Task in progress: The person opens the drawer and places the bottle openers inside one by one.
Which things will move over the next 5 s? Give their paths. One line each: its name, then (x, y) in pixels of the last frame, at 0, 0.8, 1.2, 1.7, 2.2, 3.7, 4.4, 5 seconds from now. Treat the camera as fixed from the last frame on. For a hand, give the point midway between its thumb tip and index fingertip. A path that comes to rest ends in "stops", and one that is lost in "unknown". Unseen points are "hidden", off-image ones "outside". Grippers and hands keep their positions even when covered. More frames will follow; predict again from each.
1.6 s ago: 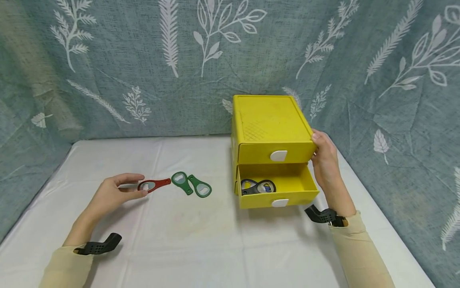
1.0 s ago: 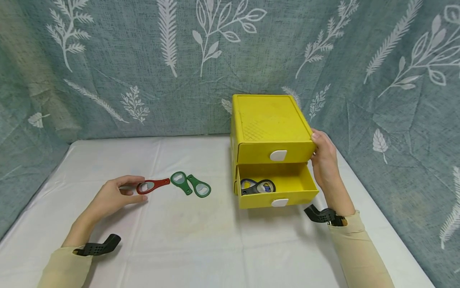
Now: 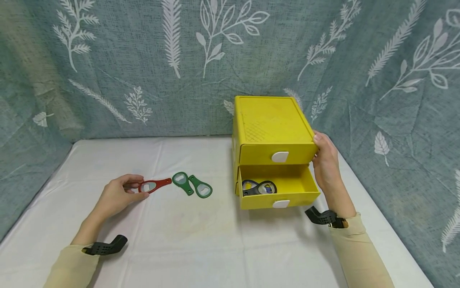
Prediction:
red bottle opener: (153, 186) (154, 186) (154, 186) (153, 185) (153, 184) (206, 167) (254, 174) (257, 191)
left hand: (141, 184) (142, 186) (142, 186) (143, 185) (142, 183) (188, 168) (237, 174) (243, 173)

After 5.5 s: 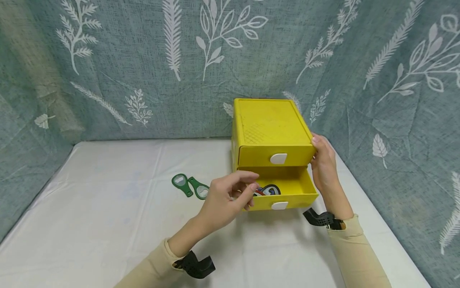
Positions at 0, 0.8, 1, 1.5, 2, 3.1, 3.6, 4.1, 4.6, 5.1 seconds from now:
yellow drawer with white handle: (277, 194) (277, 194) (277, 194) (277, 194) (278, 193) (276, 189) (274, 183) (272, 181) (272, 177) (272, 175)
left hand: (249, 183) (268, 208) (268, 206) (268, 206) (268, 202) (266, 196) (262, 187) (261, 182) (261, 178) (259, 174)

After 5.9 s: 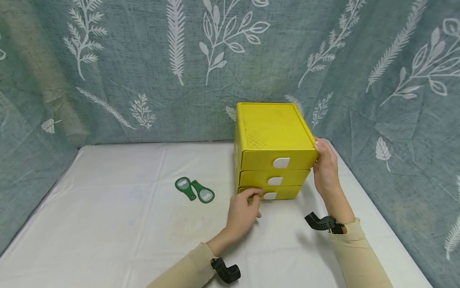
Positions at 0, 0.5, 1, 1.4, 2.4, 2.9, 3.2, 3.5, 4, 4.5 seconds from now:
yellow drawer with white handle: (270, 194) (271, 193) (271, 196) (271, 197) (271, 199) (272, 202) (273, 205) (273, 208) (274, 210) (275, 211)
left hand: (252, 191) (255, 192) (258, 198) (258, 199) (258, 203) (259, 209) (261, 213) (262, 218) (264, 226) (228, 219)

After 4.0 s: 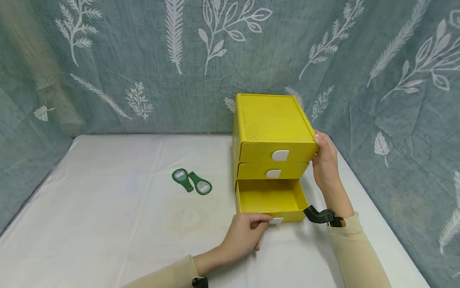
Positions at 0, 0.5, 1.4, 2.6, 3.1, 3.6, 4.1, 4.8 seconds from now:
left hand: (262, 219) (225, 212) (171, 170) (175, 174) (174, 174) (170, 177) (169, 182) (169, 184)

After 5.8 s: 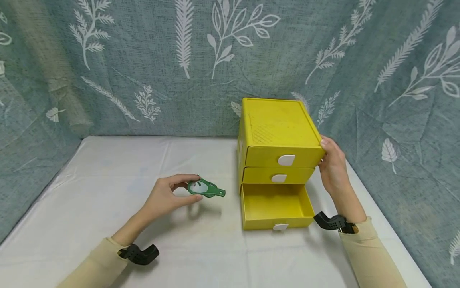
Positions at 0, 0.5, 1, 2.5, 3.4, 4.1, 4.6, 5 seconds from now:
green bottle opener: (205, 189) (239, 194) (263, 194) (255, 211) stops
left hand: (193, 187) (226, 191) (249, 192) (183, 174) (189, 178) (187, 184) (182, 186) (182, 186)

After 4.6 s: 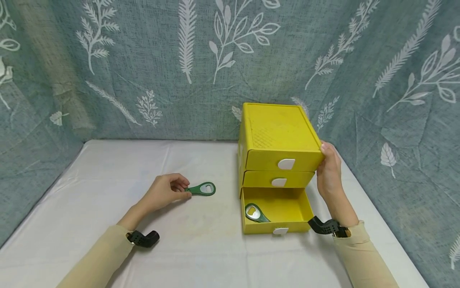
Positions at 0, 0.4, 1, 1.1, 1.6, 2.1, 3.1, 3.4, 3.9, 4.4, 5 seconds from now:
green bottle opener: (202, 190) (202, 190) (202, 178) (203, 175) (232, 188) (259, 199) (265, 205) stops
left hand: (183, 189) (184, 189) (183, 179) (183, 177) (207, 190) (238, 197) (252, 193) (267, 214) (272, 226) stops

